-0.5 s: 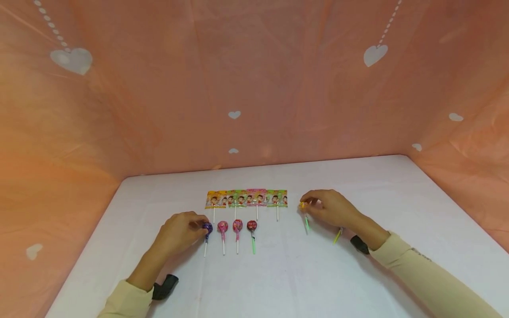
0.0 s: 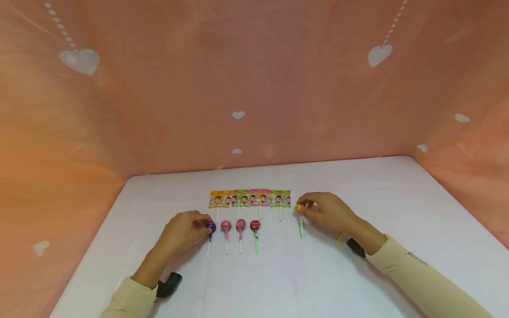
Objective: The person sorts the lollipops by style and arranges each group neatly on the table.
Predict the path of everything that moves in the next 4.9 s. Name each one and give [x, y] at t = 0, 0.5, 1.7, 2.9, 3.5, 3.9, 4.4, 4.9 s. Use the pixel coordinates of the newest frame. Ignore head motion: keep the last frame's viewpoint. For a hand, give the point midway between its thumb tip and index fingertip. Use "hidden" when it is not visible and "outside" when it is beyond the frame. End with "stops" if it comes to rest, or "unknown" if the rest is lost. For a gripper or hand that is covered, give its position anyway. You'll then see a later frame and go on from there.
orange lollipop with green stick: [300, 212] [293, 214] [280, 218] [270, 226] stops
right hand: [296, 209] [290, 211] [277, 215] [264, 224] [265, 224] [268, 221] [302, 215] [341, 209]

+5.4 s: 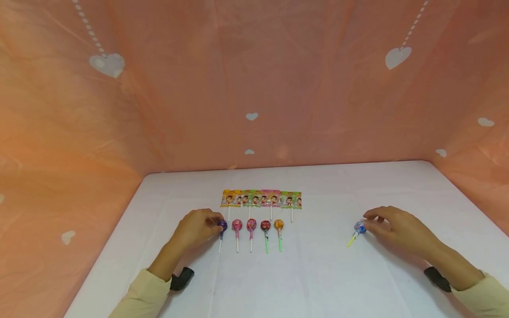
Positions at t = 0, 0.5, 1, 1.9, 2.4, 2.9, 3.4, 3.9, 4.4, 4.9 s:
light blue lollipop with yellow stick: [359, 231] [358, 229] [358, 230] [356, 225] [348, 223] [332, 224] [319, 223] [311, 225] [304, 225] [296, 229]
right hand: [362, 222] [357, 227] [355, 227] [354, 222] [345, 221] [332, 219] [319, 219] [309, 220] [302, 221] [293, 226]

